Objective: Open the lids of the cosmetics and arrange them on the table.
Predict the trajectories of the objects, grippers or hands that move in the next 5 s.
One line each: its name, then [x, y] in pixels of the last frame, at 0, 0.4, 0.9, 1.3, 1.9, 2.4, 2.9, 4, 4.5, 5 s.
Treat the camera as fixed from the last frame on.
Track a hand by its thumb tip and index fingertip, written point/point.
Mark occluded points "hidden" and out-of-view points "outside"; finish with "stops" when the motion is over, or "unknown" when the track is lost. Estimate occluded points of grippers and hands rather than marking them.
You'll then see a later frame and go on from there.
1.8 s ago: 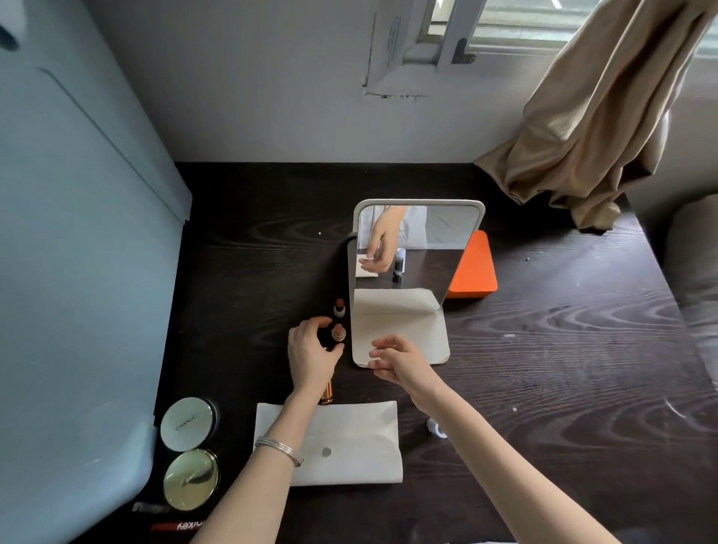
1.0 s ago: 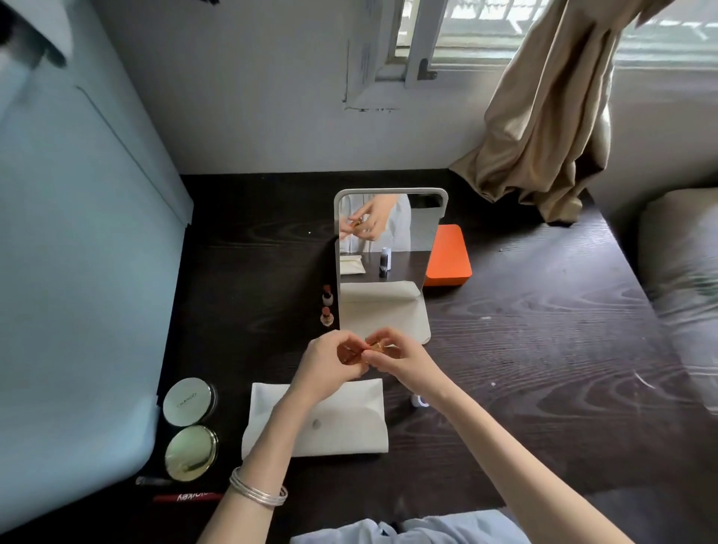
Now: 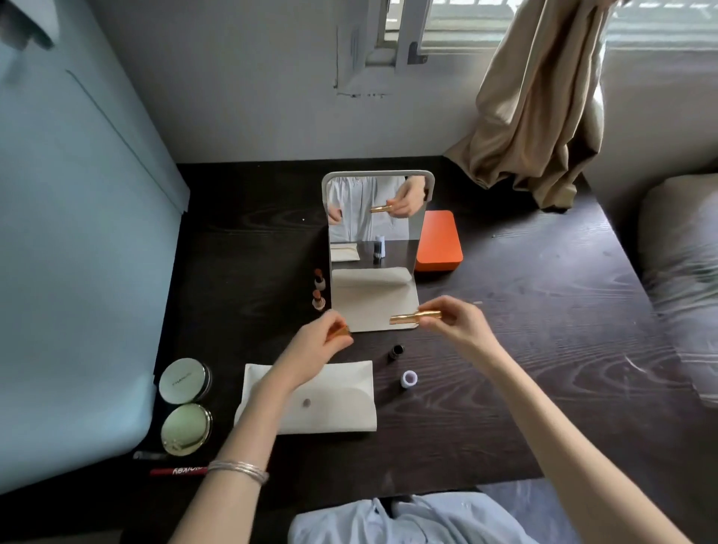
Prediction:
gold lipstick with orange-red tip: [416, 317] [396, 328] [384, 328] [365, 337] [355, 336] [349, 336] [339, 336] [336, 335] [328, 329] [320, 321]
gold lipstick cap: [340, 332] [353, 352] [345, 355] stops
left hand: [349, 339]/[346, 331] [363, 361]/[360, 348] [368, 345]/[361, 324] [366, 340]/[361, 327] [355, 326]/[349, 320] [349, 325]/[343, 318] [340, 324]/[334, 317] [332, 322]/[327, 315] [333, 342]/[327, 321] [319, 330]/[316, 320]
right hand: [421, 323]/[420, 313] [398, 334]/[398, 324] [391, 332]/[387, 324] [374, 338]/[365, 338] [364, 335]/[349, 342] [355, 337]/[342, 340] [347, 344]/[336, 343] [347, 347]/[337, 340] [333, 342]/[325, 335] [318, 330]/[323, 322]

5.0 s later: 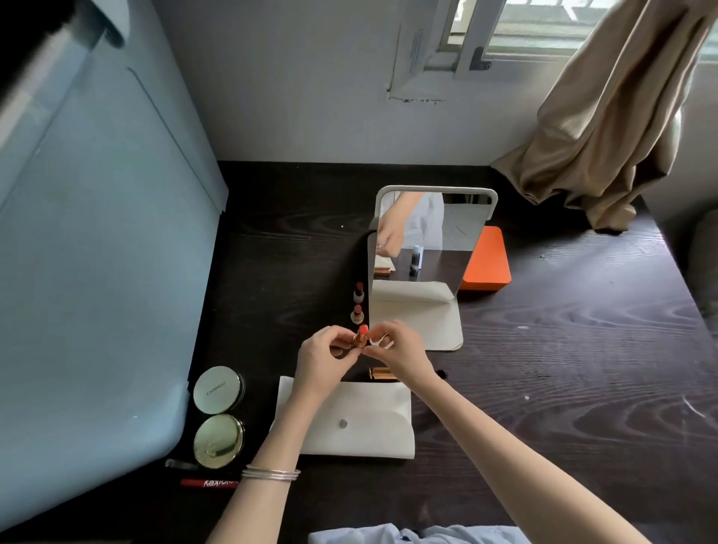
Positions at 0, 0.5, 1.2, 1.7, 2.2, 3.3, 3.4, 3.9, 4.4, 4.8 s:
black lipstick cap: [441, 375] [441, 375] [441, 375] [441, 375] [479, 326] [471, 295] stops
lavender lipstick cap: hidden hidden [450, 406] [450, 406] [450, 406] [450, 406] [450, 406] [456, 396] [499, 317] [497, 295]
left hand: [360, 348]/[358, 337] [357, 341]/[355, 333] [357, 354]/[350, 344] [428, 384]/[429, 365] [469, 332]/[472, 323] [455, 327]/[457, 320] [444, 354]/[453, 348] [452, 401]/[451, 391] [489, 326]/[494, 316] [495, 320]/[490, 293]
right hand: [359, 348]/[365, 340] [360, 341]/[359, 332] [396, 339]/[390, 329] [450, 377]/[446, 362] [474, 335]/[474, 323] [479, 331]/[476, 318] [475, 363]/[470, 349] [453, 407]/[450, 393] [497, 326]/[495, 316] [494, 302]/[491, 294]

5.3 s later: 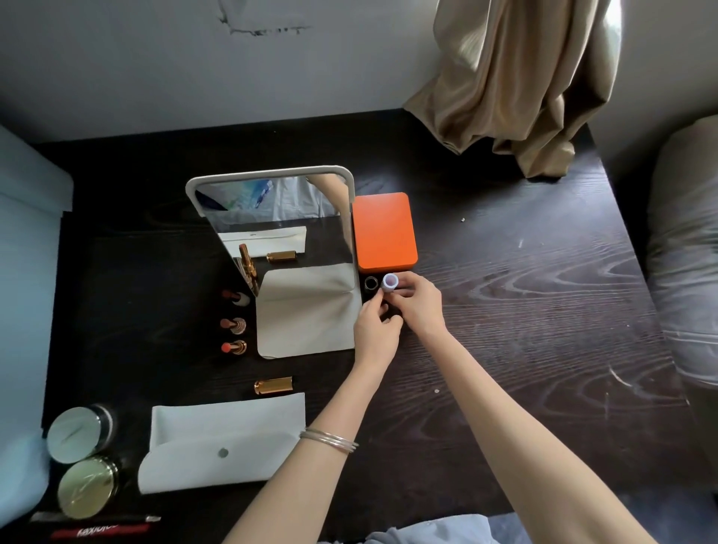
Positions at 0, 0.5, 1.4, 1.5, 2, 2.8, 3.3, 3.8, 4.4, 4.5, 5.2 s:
gold lipstick cap: [274, 386] [274, 386] [274, 385] [274, 384] [371, 348] [422, 294] [415, 287] stops
left hand: [392, 317]/[382, 285] [390, 317]/[381, 287] [260, 402]/[260, 378] [264, 397]/[262, 375] [370, 361]/[370, 338] [409, 303]/[413, 294] [404, 310]/[407, 288] [399, 317]/[404, 286] [398, 324]/[403, 296] [395, 333]/[403, 306] [232, 426]/[239, 397]
right hand: [387, 292]/[386, 281] [391, 296]/[390, 280] [282, 397]/[278, 376] [279, 395]/[278, 377] [371, 366]/[374, 350] [421, 304]/[419, 291] [418, 295]/[416, 284] [421, 293]/[416, 281] [422, 307]/[422, 290] [418, 319]/[420, 301] [259, 415]/[259, 394]

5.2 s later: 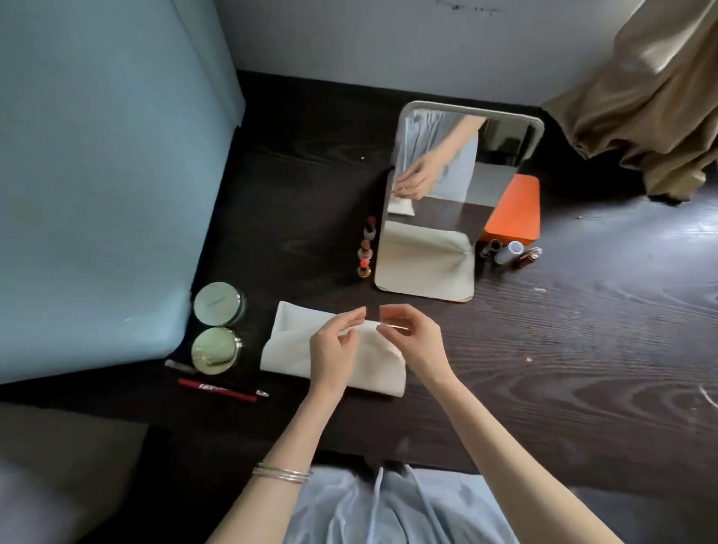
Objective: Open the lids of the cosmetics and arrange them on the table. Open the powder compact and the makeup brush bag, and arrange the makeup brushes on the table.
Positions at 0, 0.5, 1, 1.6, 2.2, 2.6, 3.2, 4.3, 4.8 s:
round silver powder jar lid: [217, 304] [217, 304] [229, 299] [436, 328] [502, 324] [500, 322] [501, 313] [501, 284] [492, 289]
powder jar with white puff: [224, 305] [224, 305] [236, 303] [445, 339] [513, 338] [517, 334] [517, 328] [542, 297] [537, 297]
left hand: [352, 331]/[363, 309] [205, 337]/[208, 309] [237, 314]/[227, 274] [447, 347]/[446, 296] [522, 339]/[499, 292] [507, 344]/[531, 308] [514, 336]/[519, 299] [501, 309]/[493, 270] [490, 307]/[476, 271]
right hand: [380, 327]/[381, 310] [243, 334]/[244, 316] [255, 325]/[260, 303] [412, 351]/[436, 305] [486, 350]/[506, 320] [486, 347]/[509, 313] [485, 341]/[512, 306] [534, 315]/[550, 283] [528, 316]/[548, 279]

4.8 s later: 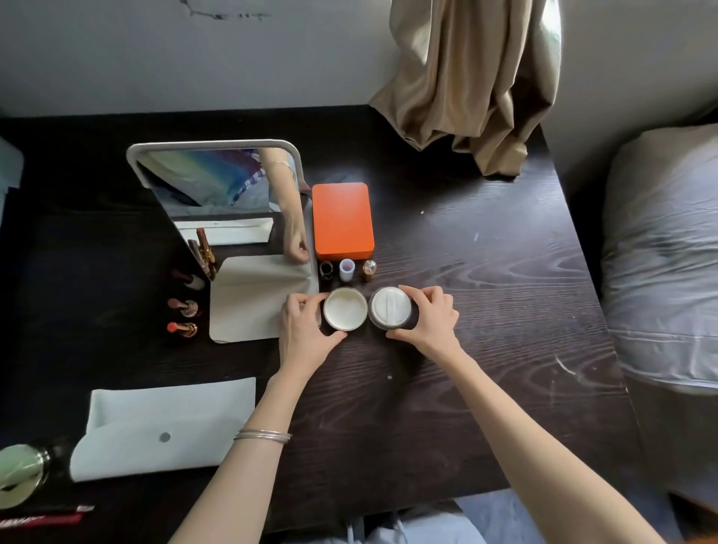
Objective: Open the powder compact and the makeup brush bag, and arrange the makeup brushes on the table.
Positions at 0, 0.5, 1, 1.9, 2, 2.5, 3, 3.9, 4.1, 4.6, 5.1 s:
round gold powder compact: [19, 474] [19, 474] [19, 474] [6, 477] [21, 469] [33, 442] [227, 391] [333, 408] [329, 404] [317, 403] [305, 394]
left hand: [344, 330]/[325, 295] [342, 329]/[320, 292] [338, 343]/[310, 296] [31, 489]/outside [40, 488]/outside [44, 460]/[18, 410] [230, 418]/[236, 365] [340, 418]/[343, 384] [324, 450]/[337, 378] [325, 427]/[319, 374] [306, 430]/[313, 374]
right hand: [385, 330]/[400, 285] [384, 330]/[400, 284] [370, 344]/[378, 284] [15, 503]/[19, 434] [17, 502]/[28, 431] [37, 470]/[51, 406] [218, 428]/[227, 372] [335, 418]/[332, 376] [339, 397]/[327, 367] [326, 402]/[323, 360] [303, 423]/[313, 359]

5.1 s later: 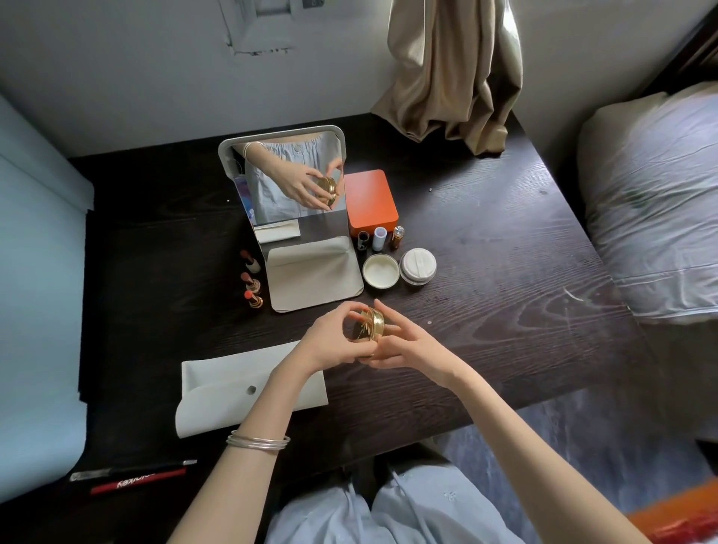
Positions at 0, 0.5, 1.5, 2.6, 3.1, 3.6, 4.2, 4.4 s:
round gold powder compact: [369, 328] [361, 320] [344, 327] [340, 336] [347, 330] [337, 334] [335, 333] [328, 330]
left hand: [379, 348]/[374, 309] [373, 330]/[369, 289] [356, 347]/[353, 307] [348, 356]/[349, 318] [347, 350]/[342, 317] [349, 351]/[338, 323] [342, 351]/[332, 316] [331, 342]/[330, 310]
right hand: [374, 344]/[371, 300] [367, 328]/[360, 294] [351, 341]/[330, 306] [336, 348]/[326, 321] [335, 341]/[331, 319] [336, 349]/[329, 321] [334, 349]/[328, 323] [328, 344]/[326, 317]

